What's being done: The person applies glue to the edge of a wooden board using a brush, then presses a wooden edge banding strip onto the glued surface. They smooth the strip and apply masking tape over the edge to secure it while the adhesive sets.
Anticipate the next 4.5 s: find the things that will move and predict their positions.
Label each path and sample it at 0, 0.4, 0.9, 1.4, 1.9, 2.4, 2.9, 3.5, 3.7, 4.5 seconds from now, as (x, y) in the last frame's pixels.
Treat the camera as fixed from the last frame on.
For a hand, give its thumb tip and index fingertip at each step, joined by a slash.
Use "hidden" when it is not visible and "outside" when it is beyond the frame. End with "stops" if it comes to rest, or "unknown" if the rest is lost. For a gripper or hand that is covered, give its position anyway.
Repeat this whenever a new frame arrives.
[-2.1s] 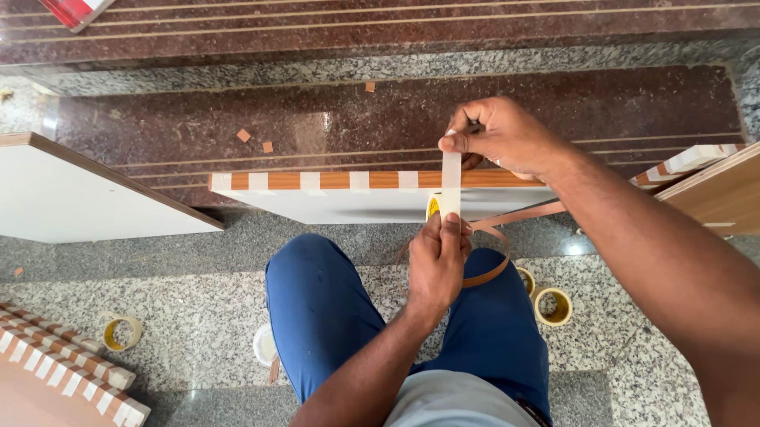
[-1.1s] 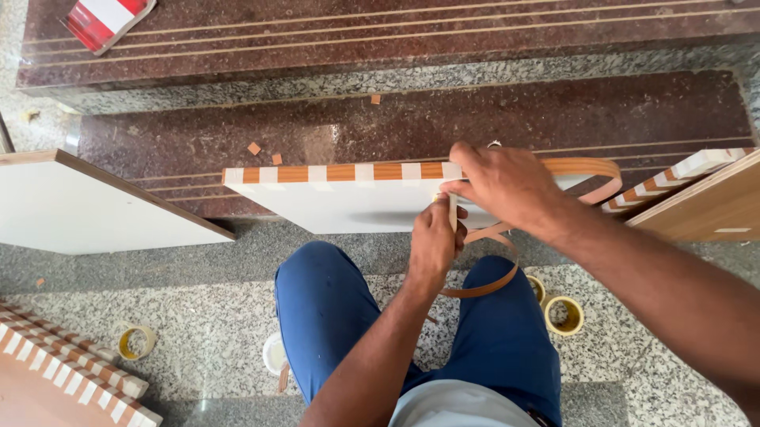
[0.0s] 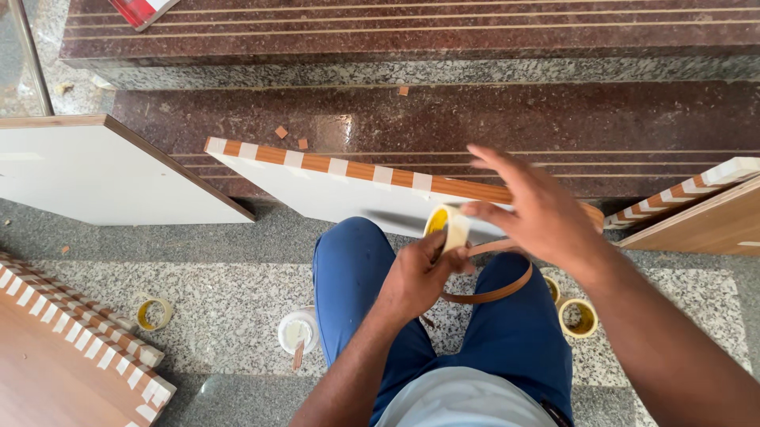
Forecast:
white laminated wooden board: (374, 198) (374, 190) (385, 188) (370, 184) (370, 180) (370, 185) stops
brown wood-grain edge banding strip: (591, 213) (559, 195) (579, 199) (572, 198) (565, 196) (557, 205) (572, 209) (568, 192) (570, 186) (550, 221)
masking tape roll with yellow core: (446, 229) (447, 243) (447, 262) stops
left hand: (462, 249)/(464, 252) (487, 258)/(478, 252) (499, 204)/(534, 186) (515, 201)/(544, 189) (527, 231)/(536, 197) (523, 212)/(537, 198) (535, 208)/(540, 189) (501, 217)/(501, 174) (502, 216)/(500, 175) (500, 216)/(511, 161)
right hand: (463, 210)/(470, 146) (559, 199)/(556, 179) (548, 214)/(549, 183) (541, 206)/(542, 181) (521, 229)/(562, 192) (519, 236)/(554, 199) (545, 227)/(563, 201) (527, 184)/(537, 174) (532, 176)/(542, 160) (552, 216)/(570, 182)

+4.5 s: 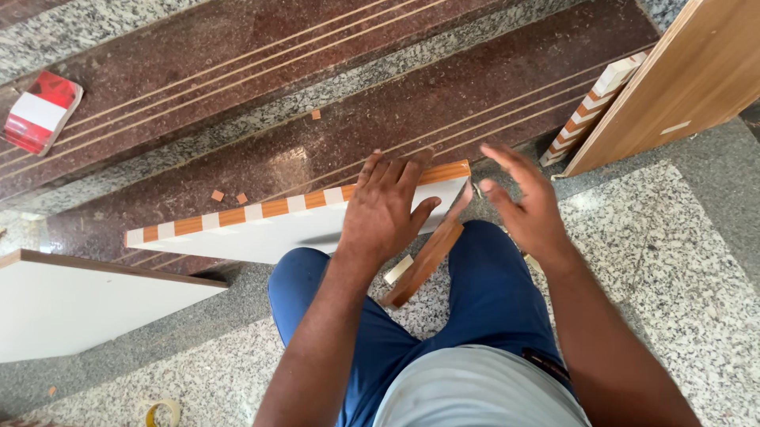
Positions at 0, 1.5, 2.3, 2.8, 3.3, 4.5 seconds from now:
white laminated wooden board: (305, 225) (298, 235) (298, 235) (298, 235) (316, 242) (305, 242)
brown wood-grain edge banding strip: (461, 196) (389, 238) stops
masking tape roll with yellow core: (398, 269) (378, 232) (382, 234) (373, 228) (388, 241) (416, 230)
left hand: (438, 201)/(425, 150) (392, 249)/(391, 237) (400, 241)/(404, 250) (380, 232)/(400, 245) (384, 228)/(406, 248) (437, 243)/(445, 236)
right hand: (481, 184)/(484, 148) (391, 230)/(378, 204) (378, 199)/(385, 189) (364, 164)/(374, 159) (374, 210)/(376, 212) (419, 223)/(412, 201)

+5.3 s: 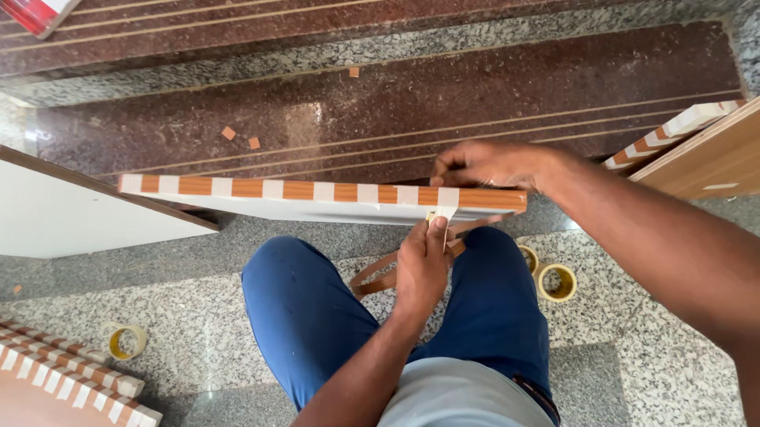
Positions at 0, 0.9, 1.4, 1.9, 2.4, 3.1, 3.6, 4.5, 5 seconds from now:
white laminated wooden board: (332, 209) (336, 210) (337, 208) (337, 208) (337, 208) (332, 209) (334, 203) (332, 206) (319, 200)
brown wood-grain edge banding strip: (493, 218) (493, 218) (493, 218) (493, 218) (493, 218) (421, 235) (433, 239) (433, 225) (433, 225)
masking tape roll with yellow core: (437, 230) (472, 276) (478, 231) (476, 232) (463, 229) (467, 251) (471, 257) (491, 235) (482, 236)
left hand: (441, 216)/(453, 241) (451, 226)/(466, 248) (495, 253)/(499, 253) (475, 231)/(489, 254) (464, 211)/(474, 243) (469, 238)/(476, 265) (471, 245)/(477, 276) (498, 242)/(506, 272) (487, 218)/(495, 249)
right hand: (440, 186)/(439, 190) (434, 211)/(459, 179) (493, 225)/(502, 214) (476, 172)/(478, 170) (461, 175)/(453, 174) (463, 215)/(479, 186) (476, 209)/(487, 190) (501, 168)/(514, 173) (478, 188)/(464, 183)

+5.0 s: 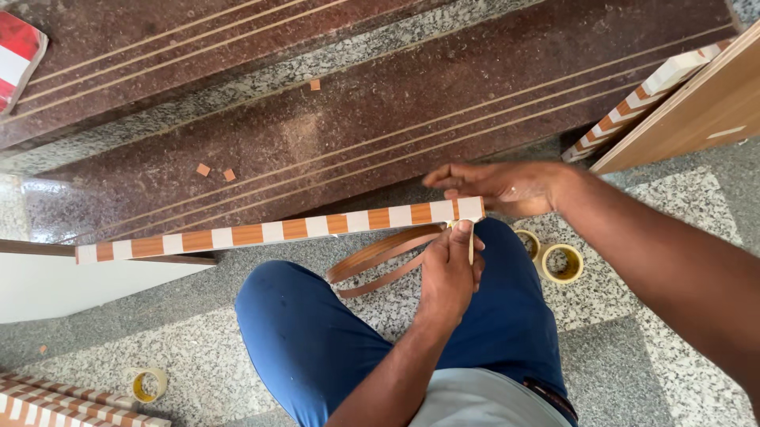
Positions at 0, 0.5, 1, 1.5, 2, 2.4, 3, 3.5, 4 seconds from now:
white laminated wooden board: (291, 234) (295, 230) (299, 235) (296, 237) (338, 222) (340, 198) (360, 216) (341, 225) (361, 224)
brown wood-grain edge banding strip: (406, 237) (406, 237) (412, 239) (430, 237) (431, 182) (423, 134) (377, 183) (363, 178) (365, 160)
masking tape roll with yellow core: (463, 238) (459, 235) (479, 294) (377, 168) (306, 158) (122, 190) (197, 236) (229, 298) (188, 311)
left hand: (464, 220)/(479, 250) (462, 218)/(479, 246) (481, 259)/(492, 288) (418, 226)/(395, 177) (366, 211)/(333, 167) (219, 202)/(185, 184) (244, 227)/(233, 212) (248, 297)/(236, 296) (364, 218)/(335, 187)
right hand: (447, 193)/(437, 188) (463, 223)/(461, 196) (452, 228)/(443, 182) (438, 227)/(438, 195) (427, 225)/(431, 198) (458, 170)/(470, 142) (414, 198)/(422, 165) (405, 194)/(413, 162) (411, 163)/(405, 158)

